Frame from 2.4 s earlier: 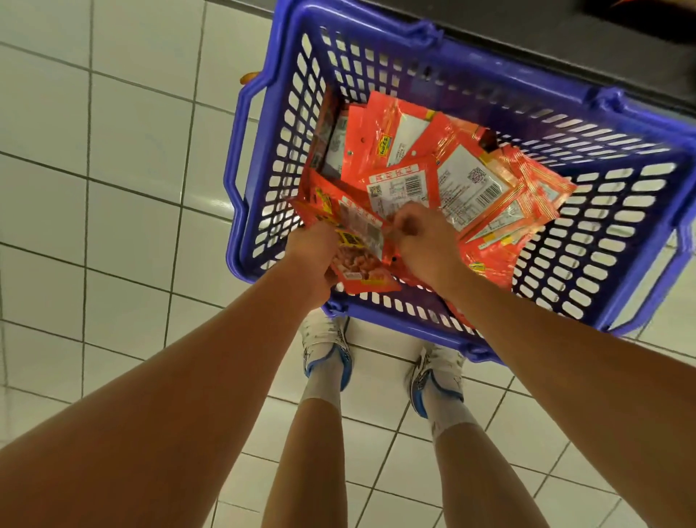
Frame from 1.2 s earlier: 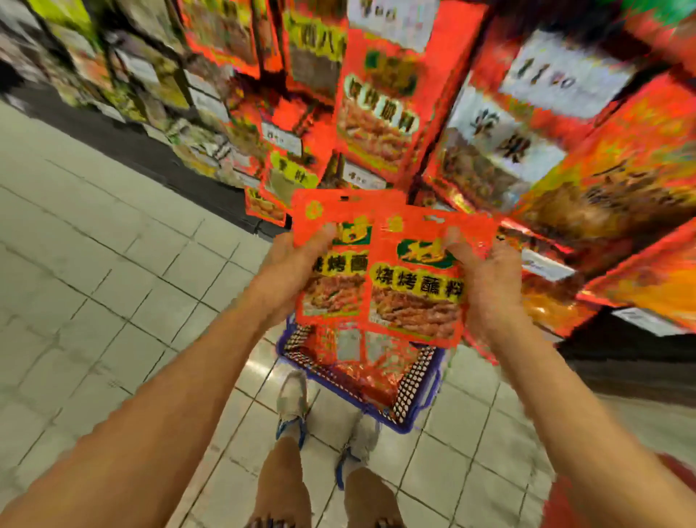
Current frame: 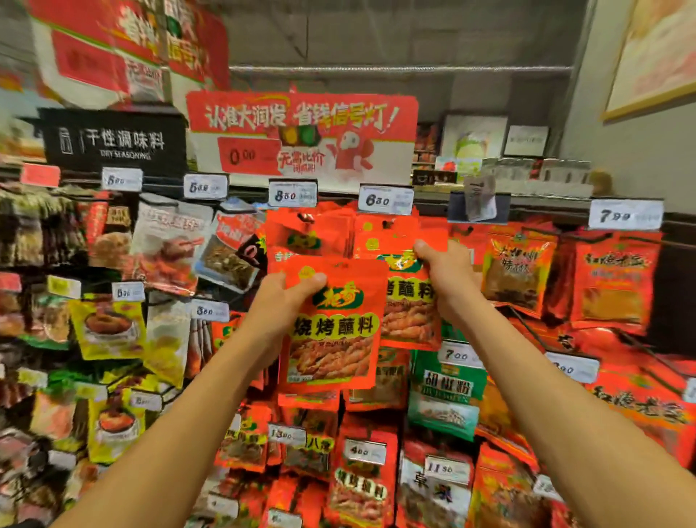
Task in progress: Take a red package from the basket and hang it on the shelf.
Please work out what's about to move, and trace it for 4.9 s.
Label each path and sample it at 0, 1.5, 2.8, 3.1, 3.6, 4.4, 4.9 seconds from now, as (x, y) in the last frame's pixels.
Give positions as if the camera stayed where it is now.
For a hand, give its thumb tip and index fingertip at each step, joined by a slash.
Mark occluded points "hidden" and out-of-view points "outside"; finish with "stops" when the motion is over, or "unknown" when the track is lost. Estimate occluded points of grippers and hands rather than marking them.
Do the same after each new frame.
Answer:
red barbecue dip seasoning packet: (332, 324) (375, 284) (383, 270) stops
left hand: (323, 279)/(326, 283) (360, 229)/(363, 241) (355, 250)/(362, 254) (363, 268)/(374, 275) (390, 490)/(404, 495) outside outside
right hand: (414, 242)/(412, 249) (421, 223)/(397, 230) (412, 239)/(421, 243) (453, 283)/(449, 288) (506, 518)/(508, 522) outside outside

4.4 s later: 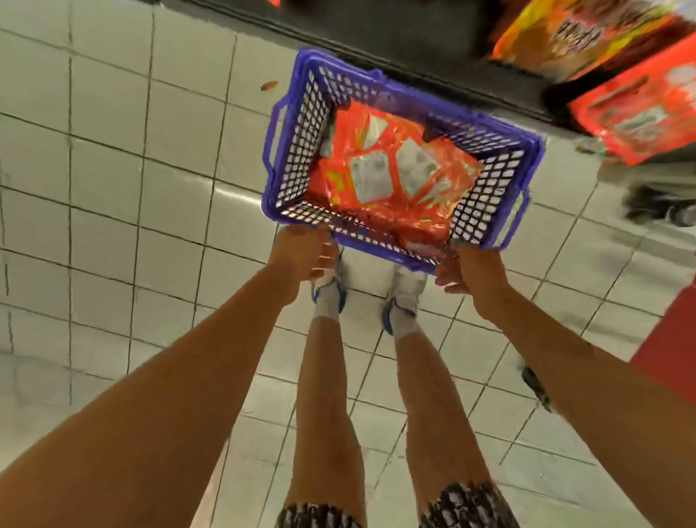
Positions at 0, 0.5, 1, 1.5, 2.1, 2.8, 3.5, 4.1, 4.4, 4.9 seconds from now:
red barbecue dip seasoning packet: (362, 180) (360, 175) (334, 194) (334, 196) (335, 187) (330, 152) hidden hidden hidden hidden
red Sichuan pepper powder packet: (414, 165) (414, 165) (414, 165) (395, 169) (356, 187) (475, 127) hidden hidden hidden hidden
left hand: (325, 238)/(332, 241) (336, 199)/(342, 199) (336, 179)/(335, 183) (329, 195)/(334, 183) (360, 194)/(362, 186) (314, 94)/(336, 101) unknown
right hand: (450, 246)/(441, 260) (378, 179)/(394, 171) (354, 220)/(354, 215) (409, 176)/(437, 155) (349, 222)/(354, 208) (516, 27)/(525, 21) unknown

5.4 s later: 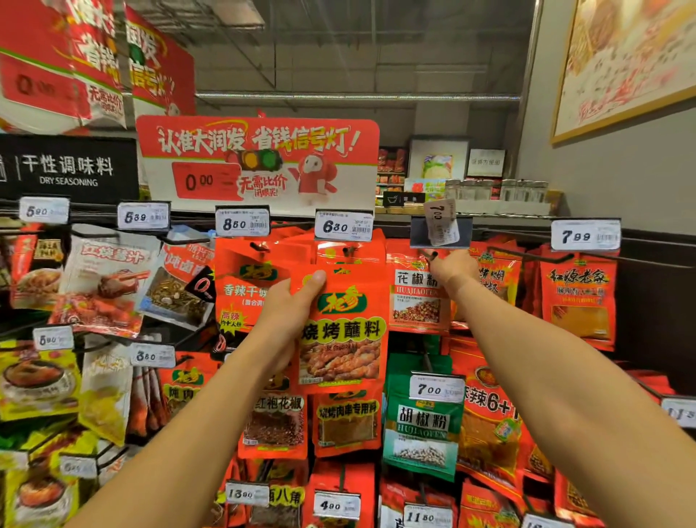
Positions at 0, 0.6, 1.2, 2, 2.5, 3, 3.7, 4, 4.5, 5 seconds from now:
red barbecue dip seasoning packet: (341, 329) (342, 303) (344, 290) (377, 292) stops
left hand: (324, 272)/(330, 282) (336, 252)/(338, 256) (327, 272)/(320, 267) (344, 397)/(351, 401) outside outside outside outside outside outside
right hand: (429, 251)/(443, 267) (369, 261)/(369, 262) (368, 253)/(370, 258) (484, 409)/(481, 416) outside outside outside outside outside outside

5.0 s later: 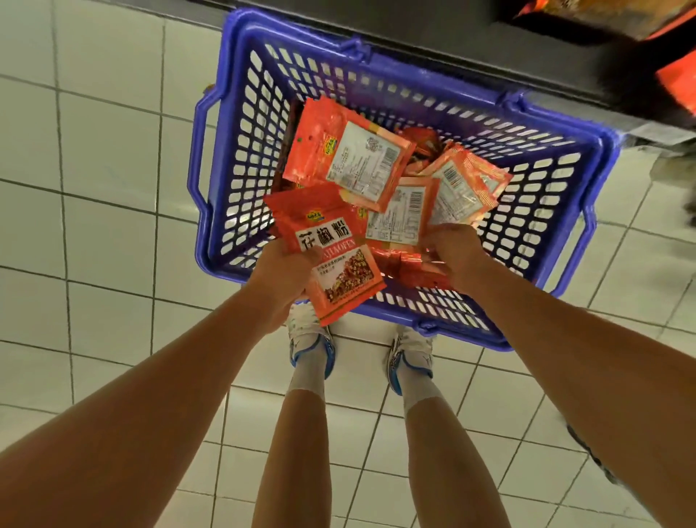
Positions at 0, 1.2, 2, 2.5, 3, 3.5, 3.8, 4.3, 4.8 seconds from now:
red Sichuan pepper powder packet: (397, 213) (502, 287) hidden hidden hidden hidden hidden hidden hidden
left hand: (321, 254)/(331, 243) (518, 307)/(513, 240) unknown
right hand: (422, 245)/(419, 239) outside unknown

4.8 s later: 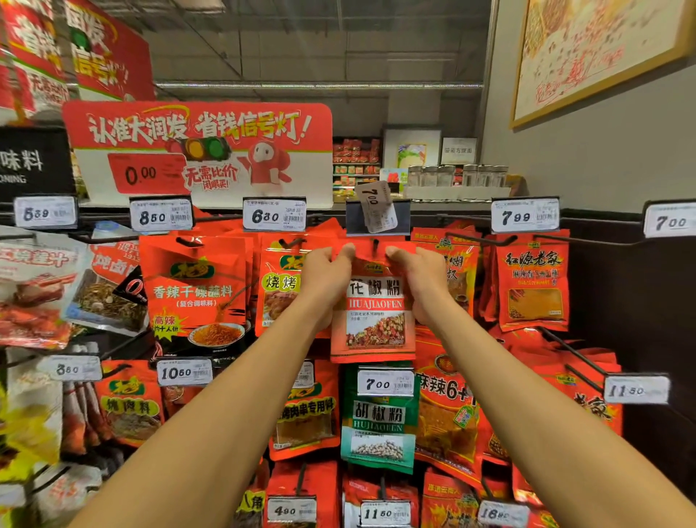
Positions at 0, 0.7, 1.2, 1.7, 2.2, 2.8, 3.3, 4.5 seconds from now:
red Sichuan pepper powder packet: (374, 300) (371, 283) (392, 282) stops
left hand: (350, 242)/(355, 263) (326, 278)/(329, 277) (324, 377)/(338, 382) outside outside outside outside outside
right hand: (382, 251)/(386, 259) (382, 238)/(389, 256) (439, 391)/(437, 401) outside outside outside outside outside

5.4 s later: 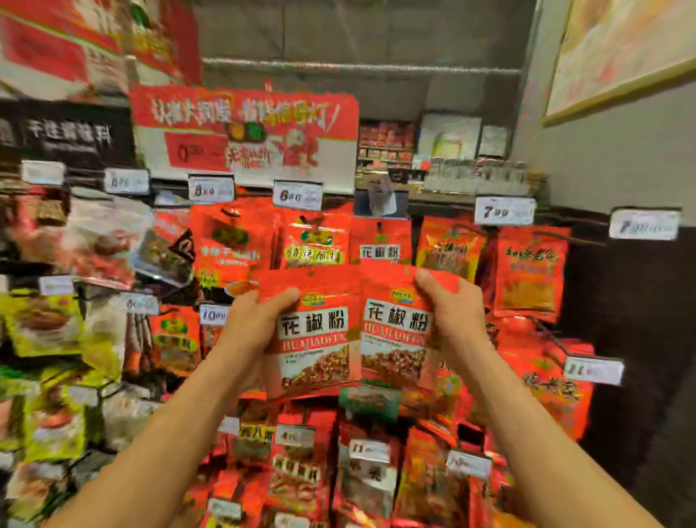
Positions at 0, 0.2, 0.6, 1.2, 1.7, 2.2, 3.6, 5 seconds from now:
red Sichuan pepper powder packet: (312, 332) (321, 316) (323, 298) (324, 293) (351, 284) (380, 272) (372, 261) hidden
red Sichuan pepper powder packet: (400, 327) (391, 298) (386, 278) (386, 274) (397, 240) hidden hidden hidden
left hand: (296, 293)/(299, 296) (302, 266)/(306, 274) (310, 251)/(313, 264) (310, 249)/(315, 260) (341, 242)/(344, 251) (372, 228)/(370, 237) (320, 289)/(329, 294) outside
right hand: (413, 273)/(410, 286) (402, 246)/(405, 258) (391, 230)/(392, 240) (388, 226)/(391, 241) (401, 221)/(413, 228) (391, 223)/(395, 234) (420, 298)/(414, 302) outside

